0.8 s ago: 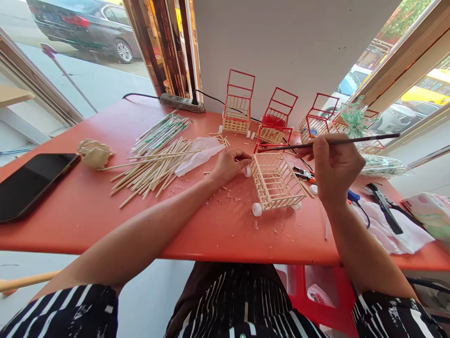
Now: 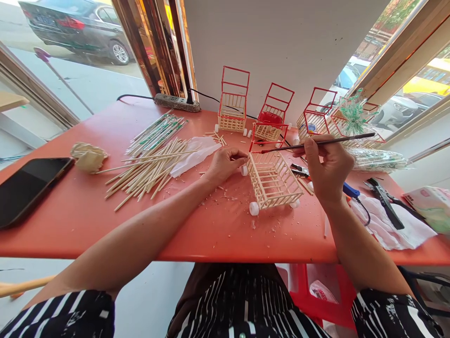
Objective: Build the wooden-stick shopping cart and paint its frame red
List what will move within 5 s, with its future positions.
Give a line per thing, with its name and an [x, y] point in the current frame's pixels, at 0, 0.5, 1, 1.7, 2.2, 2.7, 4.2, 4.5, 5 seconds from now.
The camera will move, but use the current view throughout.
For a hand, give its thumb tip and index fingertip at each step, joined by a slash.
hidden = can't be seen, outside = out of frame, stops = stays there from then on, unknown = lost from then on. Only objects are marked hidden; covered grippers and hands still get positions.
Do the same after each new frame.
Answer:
thin dark paintbrush: [318, 143] [334, 142] [334, 142] [328, 147] [329, 146] [314, 156] [317, 154] [310, 153] [311, 153]
right hand: [307, 140]/[303, 144] [320, 138]/[314, 144] [321, 138]/[313, 144] [313, 144]/[308, 149] [317, 144]/[310, 149] [302, 154]/[293, 157] [302, 150]/[294, 153] stops

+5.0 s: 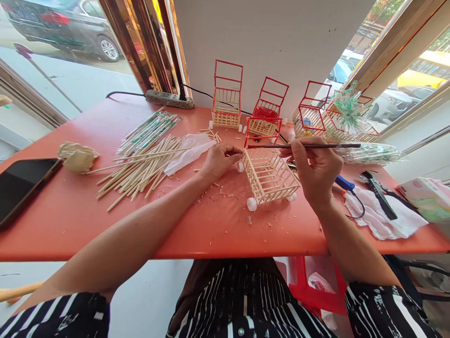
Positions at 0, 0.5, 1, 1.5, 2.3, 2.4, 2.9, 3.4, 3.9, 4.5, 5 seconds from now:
thin dark paintbrush: [305, 146] [324, 138] [311, 146] [312, 148] [323, 144] [319, 145] [341, 135] [329, 145] [334, 142] [319, 143] [356, 113]
right hand: [294, 143]/[289, 147] [310, 133]/[306, 138] [301, 142]/[293, 147] [298, 145]/[289, 149] [308, 140]/[298, 143] [306, 141]/[297, 145] [327, 130]/[316, 132] [315, 139]/[304, 142] [321, 137]/[309, 140] [309, 137]/[302, 141] [346, 109]/[338, 112]

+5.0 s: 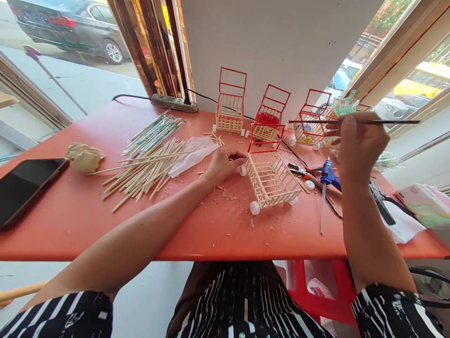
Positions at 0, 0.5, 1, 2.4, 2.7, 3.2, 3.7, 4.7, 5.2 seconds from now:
thin dark paintbrush: [354, 122] [301, 112] [299, 111] [312, 144] [306, 145] [311, 148] [312, 152] [336, 160] [339, 164]
left hand: [246, 160]/[246, 160] [245, 160]/[247, 160] [246, 160]/[248, 160] [230, 154]/[239, 151] [231, 154]/[240, 152] [232, 156]/[241, 154] [233, 158]/[242, 156] [237, 159]/[245, 159] [237, 161]/[245, 159]
right hand: [345, 118]/[338, 121] [294, 109]/[294, 113] [289, 113]/[288, 114] [304, 141]/[300, 144] [297, 142]/[295, 146] [300, 145]/[297, 150] [300, 149]/[295, 153] [309, 157]/[301, 163] [313, 160]/[303, 168]

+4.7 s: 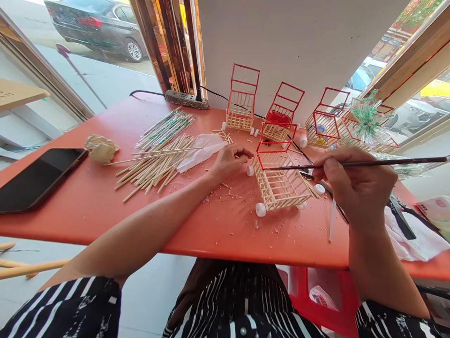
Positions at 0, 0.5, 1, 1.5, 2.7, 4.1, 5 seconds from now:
thin dark paintbrush: [354, 164] [357, 168] [325, 163] [357, 171] [366, 179] [334, 159] [330, 157]
left hand: [245, 158]/[253, 158] [245, 160]/[253, 159] [246, 160]/[253, 159] [246, 160]/[253, 160] [247, 165]/[254, 160] [255, 165]/[252, 160] [255, 162]/[253, 161]
right hand: [322, 160]/[313, 166] [327, 163]/[315, 171] [310, 160]/[301, 161] [331, 165]/[317, 170] [343, 173]/[333, 183] [336, 147]/[324, 161] [337, 144]/[324, 158]

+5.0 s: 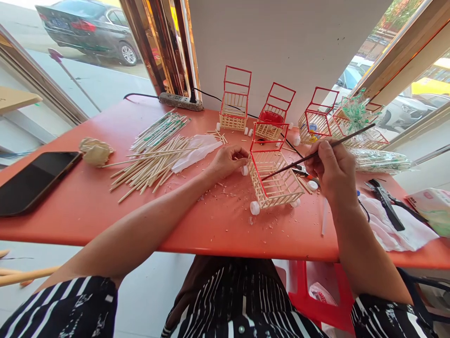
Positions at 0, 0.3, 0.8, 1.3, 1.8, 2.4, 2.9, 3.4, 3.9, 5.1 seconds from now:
thin dark paintbrush: [318, 152] [339, 128] [263, 123] [239, 126] [229, 117] [237, 100] [302, 113] [311, 132] [333, 153] [367, 173]
right hand: [323, 140]/[313, 154] [325, 120]/[317, 147] [242, 132]/[270, 151] [221, 133]/[243, 139] [210, 127]/[233, 128] [219, 109]/[236, 116] [290, 108]/[286, 126] [306, 124]/[296, 140] [328, 146]/[315, 161] [353, 168]/[335, 181]

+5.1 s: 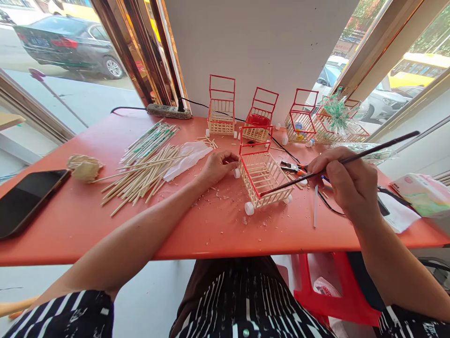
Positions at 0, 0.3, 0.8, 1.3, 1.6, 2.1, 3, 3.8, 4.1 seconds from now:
thin dark paintbrush: [339, 163] [335, 165] [349, 175] [369, 173] [377, 178] [341, 171] [364, 169] [380, 177] [382, 178]
right hand: [327, 160]/[313, 174] [327, 160]/[317, 170] [331, 173]/[317, 183] [353, 172]/[339, 178] [366, 170]/[352, 177] [331, 163]/[324, 175] [350, 162]/[344, 173] [364, 168]/[356, 176] [366, 171]/[356, 178]

